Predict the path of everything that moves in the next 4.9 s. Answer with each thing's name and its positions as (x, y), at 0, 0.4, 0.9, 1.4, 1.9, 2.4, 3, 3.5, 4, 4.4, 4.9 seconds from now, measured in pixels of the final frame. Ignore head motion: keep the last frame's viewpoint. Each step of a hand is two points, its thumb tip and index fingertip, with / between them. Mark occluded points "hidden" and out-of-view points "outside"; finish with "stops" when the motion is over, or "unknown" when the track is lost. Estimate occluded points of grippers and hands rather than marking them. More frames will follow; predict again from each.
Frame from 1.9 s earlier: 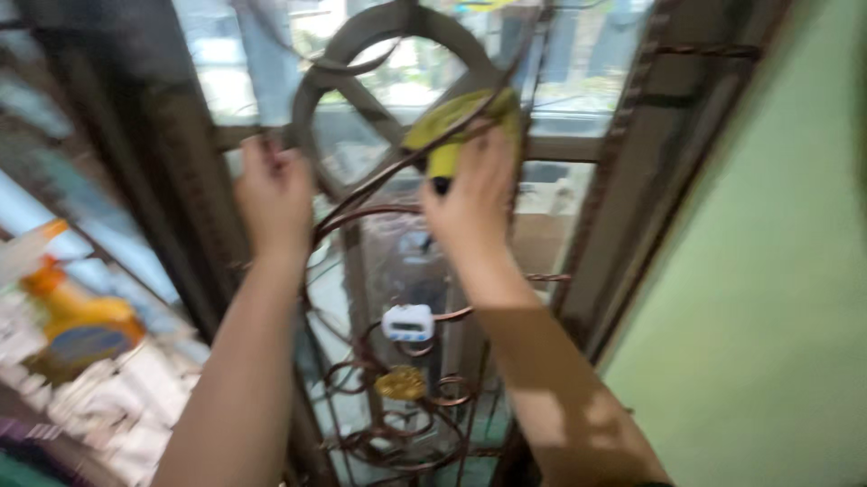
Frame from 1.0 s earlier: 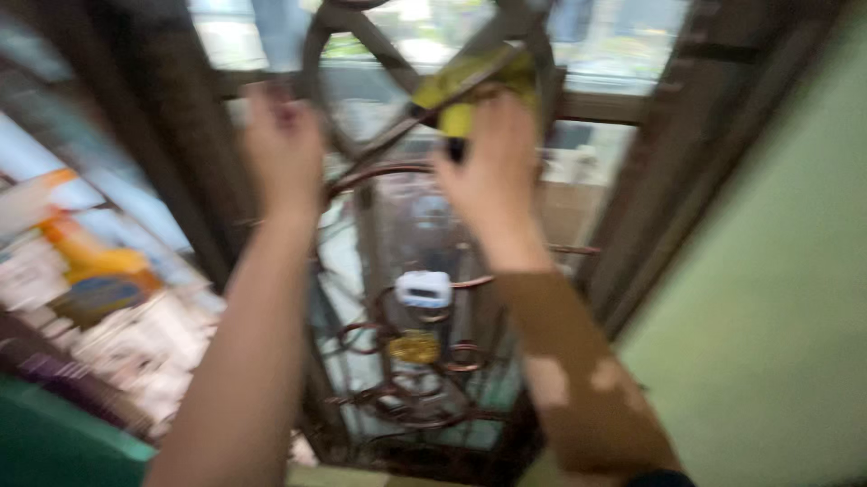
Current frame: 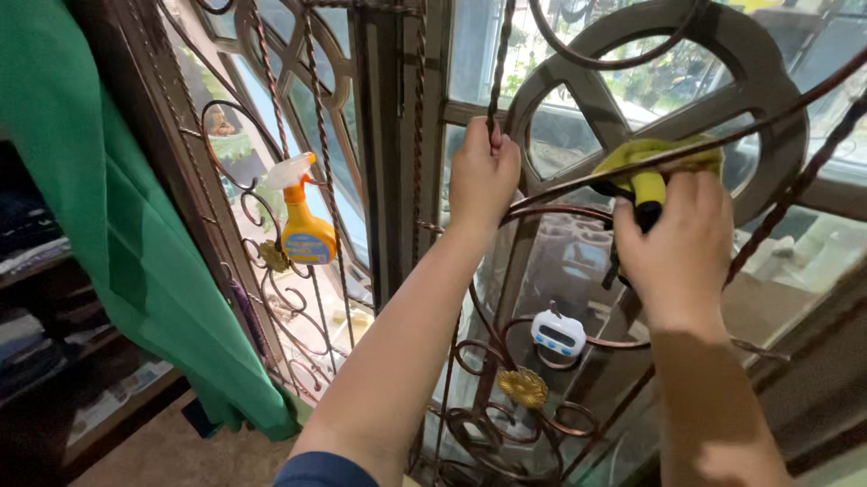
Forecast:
yellow cleaning cloth with black trim: (653, 169) (682, 156) (711, 157) (660, 184) (674, 161) (696, 156) (659, 175) (666, 168) (682, 141) (707, 103) (723, 141)
right hand: (619, 208)/(660, 184) (610, 192)/(701, 163) (618, 192)/(718, 160) (604, 210)/(645, 189) (612, 205)/(684, 175) (630, 197)/(721, 162) (613, 211)/(659, 177) (620, 204)/(667, 164) (619, 182)/(681, 115) (629, 150)/(739, 59) (683, 190)/(770, 110)

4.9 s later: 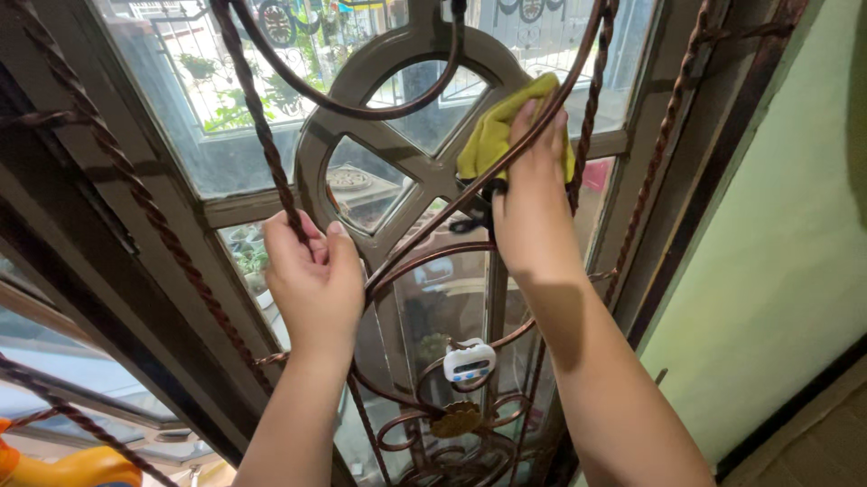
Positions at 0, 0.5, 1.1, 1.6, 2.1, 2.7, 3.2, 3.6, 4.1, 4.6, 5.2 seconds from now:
yellow cleaning cloth with black trim: (509, 138) (520, 144) (675, 260) (602, 337) (654, 324) (431, 401) outside (163, 415) (460, 250) (699, 213) (687, 227)
orange spray bottle: (61, 467) (61, 467) (61, 467) (61, 467) (61, 467) (61, 467) (21, 486) outside (330, 310) (662, 207) (678, 218)
left hand: (336, 226)/(316, 224) (338, 226)/(315, 223) (336, 239)/(304, 221) (596, 414)/(623, 371) (536, 356)/(530, 313) (87, 480)/(42, 481) (11, 466)/(7, 472) outside (399, 329)/(259, 266) (720, 185)/(646, 142) (730, 167)/(666, 163)
right hand: (499, 187)/(533, 104) (507, 191)/(549, 113) (708, 278)/(685, 229) (651, 321)/(607, 302) (689, 336)/(666, 304) (453, 411)/(427, 378) outside/(242, 480) (180, 392)/(165, 380) (490, 282)/(467, 252) (712, 225)/(716, 185) (698, 246)/(682, 215)

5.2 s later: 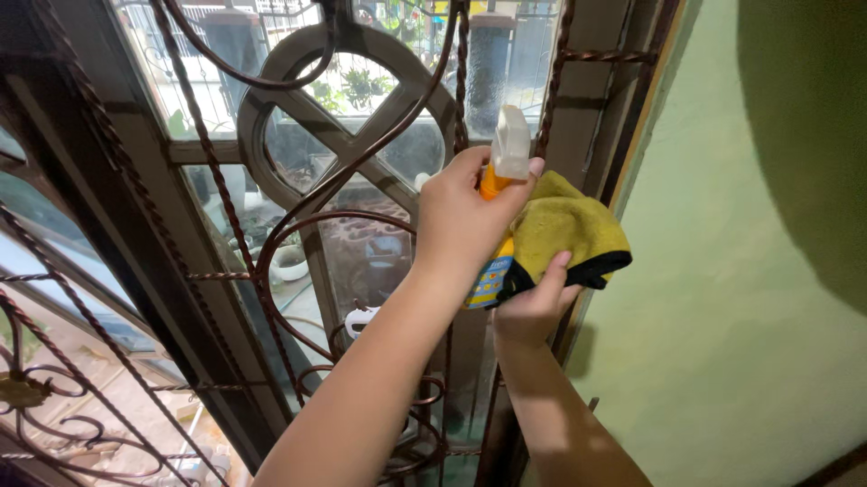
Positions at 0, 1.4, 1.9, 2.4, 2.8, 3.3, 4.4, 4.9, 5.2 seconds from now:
yellow cleaning cloth with black trim: (566, 237) (524, 111) (598, 123) (419, 142) (250, 303) (357, 370) (385, 367) (585, 290) (548, 127)
orange spray bottle: (499, 210) (425, 75) (507, 83) (319, 212) (158, 322) (200, 406) (214, 410) (210, 383) (210, 383)
left hand: (537, 169)/(508, 163) (479, 31)/(427, 28) (570, 34)/(523, 21) unknown
right hand: (565, 253)/(573, 227) (518, 133)/(534, 98) (588, 143)/(597, 120) (414, 146)/(415, 154) (267, 341)/(256, 313) (368, 375)/(355, 354) (397, 372)/(386, 343) (575, 318)/(603, 296) (501, 190)/(530, 153)

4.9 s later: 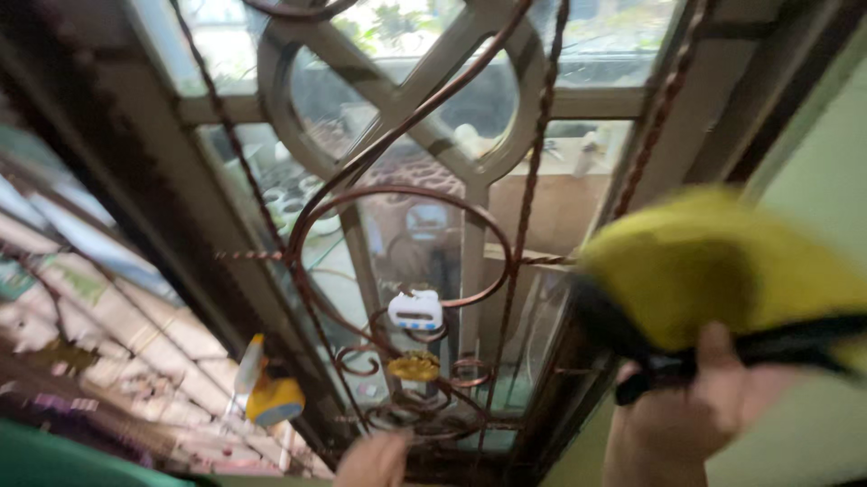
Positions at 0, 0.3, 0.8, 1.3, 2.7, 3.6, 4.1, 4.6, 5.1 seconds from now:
yellow cleaning cloth with black trim: (704, 291) (701, 65) (581, 25) outside outside outside outside outside outside
left hand: (411, 436)/(409, 410) (371, 215)/(359, 188) (392, 161)/(369, 161) (391, 151)/(365, 155) (384, 157)/(364, 154) (401, 118)/(389, 127) (385, 102)/(390, 150) (395, 114)/(388, 163) (397, 120)/(379, 167)
right hand: (688, 327)/(729, 300) (609, 160)/(665, 106) (548, 52)/outside outside outside outside outside outside outside

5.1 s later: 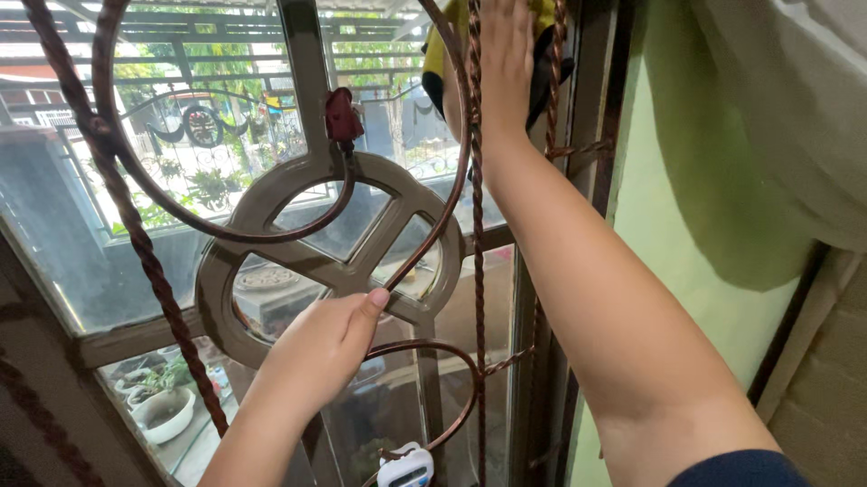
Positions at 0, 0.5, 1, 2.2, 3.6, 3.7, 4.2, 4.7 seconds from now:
yellow cleaning cloth with black trim: (494, 54) (496, 97) (509, 70) (511, 39) (497, 38) (498, 37) (477, 51) (456, 47)
left hand: (381, 293)/(358, 338) (379, 297)/(362, 336) (381, 296)/(363, 334) (362, 190)/(326, 223) stops
right hand: (471, 47)/outside (473, 106)/(494, 51) (496, 54)/(509, 3) (484, 46)/outside (451, 20)/outside (460, 14)/outside (455, 30)/outside (400, 77)/outside

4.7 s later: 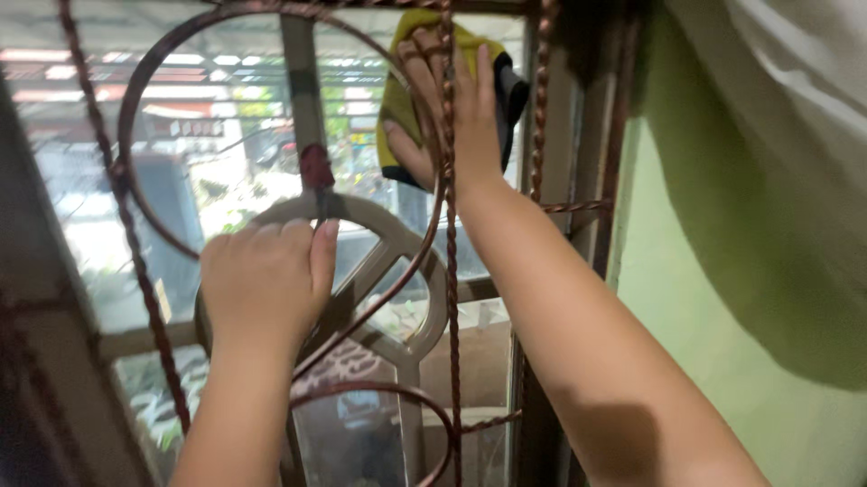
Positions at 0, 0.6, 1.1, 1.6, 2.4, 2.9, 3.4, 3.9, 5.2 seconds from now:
yellow cleaning cloth with black trim: (447, 101) (499, 96) (501, 107) (465, 108) (487, 103) (493, 109) (448, 118) (472, 121) (480, 111)
right hand: (395, 126)/(412, 52) (504, 79)/(505, 31) (500, 88)/(513, 55) (416, 106)/(431, 55) (459, 97)/(480, 32) (479, 87)/(494, 35) (404, 154)/(400, 81) (437, 113)/(471, 70) (450, 116)/(479, 53)

